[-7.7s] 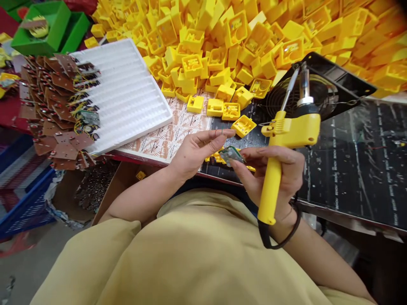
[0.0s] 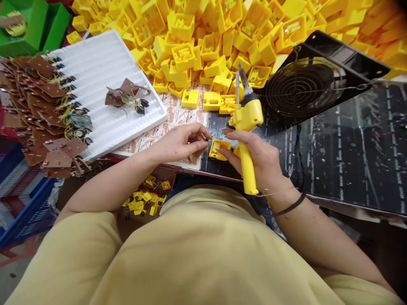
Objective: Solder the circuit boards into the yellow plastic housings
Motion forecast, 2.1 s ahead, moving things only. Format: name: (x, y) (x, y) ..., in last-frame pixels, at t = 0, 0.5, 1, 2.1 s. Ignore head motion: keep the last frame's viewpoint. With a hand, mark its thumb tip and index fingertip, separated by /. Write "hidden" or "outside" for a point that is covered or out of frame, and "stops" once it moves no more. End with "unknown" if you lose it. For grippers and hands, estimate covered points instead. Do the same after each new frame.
yellow soldering gun: (245, 129) (252, 130) (282, 136) hidden
left hand: (206, 145)/(209, 142) (199, 150)/(203, 147) (191, 146)/(192, 147) (189, 138)/(189, 141)
right hand: (221, 150)/(226, 139) (233, 146)/(228, 132) (251, 154)/(250, 141) unknown

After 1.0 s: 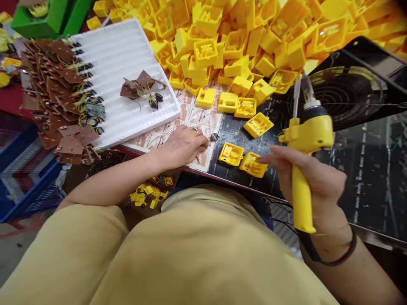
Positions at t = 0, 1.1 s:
left hand: (201, 146)/(201, 147) (200, 138)/(199, 141)

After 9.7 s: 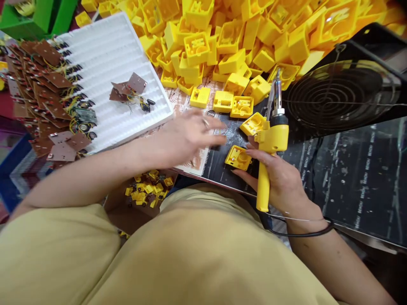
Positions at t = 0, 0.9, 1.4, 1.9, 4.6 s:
yellow soldering gun: (269, 146) (309, 176) (303, 192) (297, 208) (336, 153)
yellow plastic housing: (238, 158) (229, 157) stops
left hand: (201, 144)/(213, 148) (222, 147)/(221, 144) (224, 149)/(222, 152) (223, 149)/(220, 152) (220, 154)/(217, 157)
right hand: (236, 168)/(242, 153) (259, 179)/(268, 170) unknown

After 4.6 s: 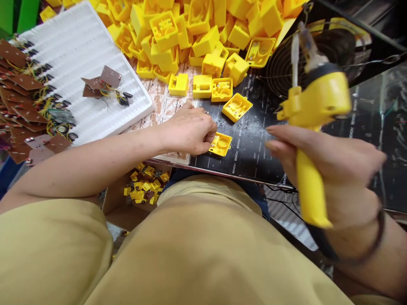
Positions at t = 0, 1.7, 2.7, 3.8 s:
yellow soldering gun: (310, 123) (231, 102) (246, 119) (275, 177)
yellow plastic housing: (237, 108) (209, 123) (215, 139) (212, 136)
right hand: (260, 138)/(260, 130) (210, 133)/(213, 115) (218, 151)/(221, 130) (251, 181)/(259, 163)

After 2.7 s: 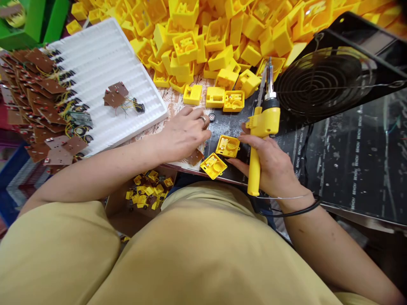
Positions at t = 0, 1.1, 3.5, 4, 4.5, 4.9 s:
yellow soldering gun: (259, 130) (291, 186) hidden (287, 188) (263, 154) (245, 129)
left hand: (200, 137)/(199, 141) (209, 143)/(205, 146) (212, 138)/(212, 142) (211, 141)/(209, 145) (213, 138)/(212, 140) (215, 138)/(213, 140)
right hand: (230, 158)/(236, 138) (265, 189)/(275, 172) unknown

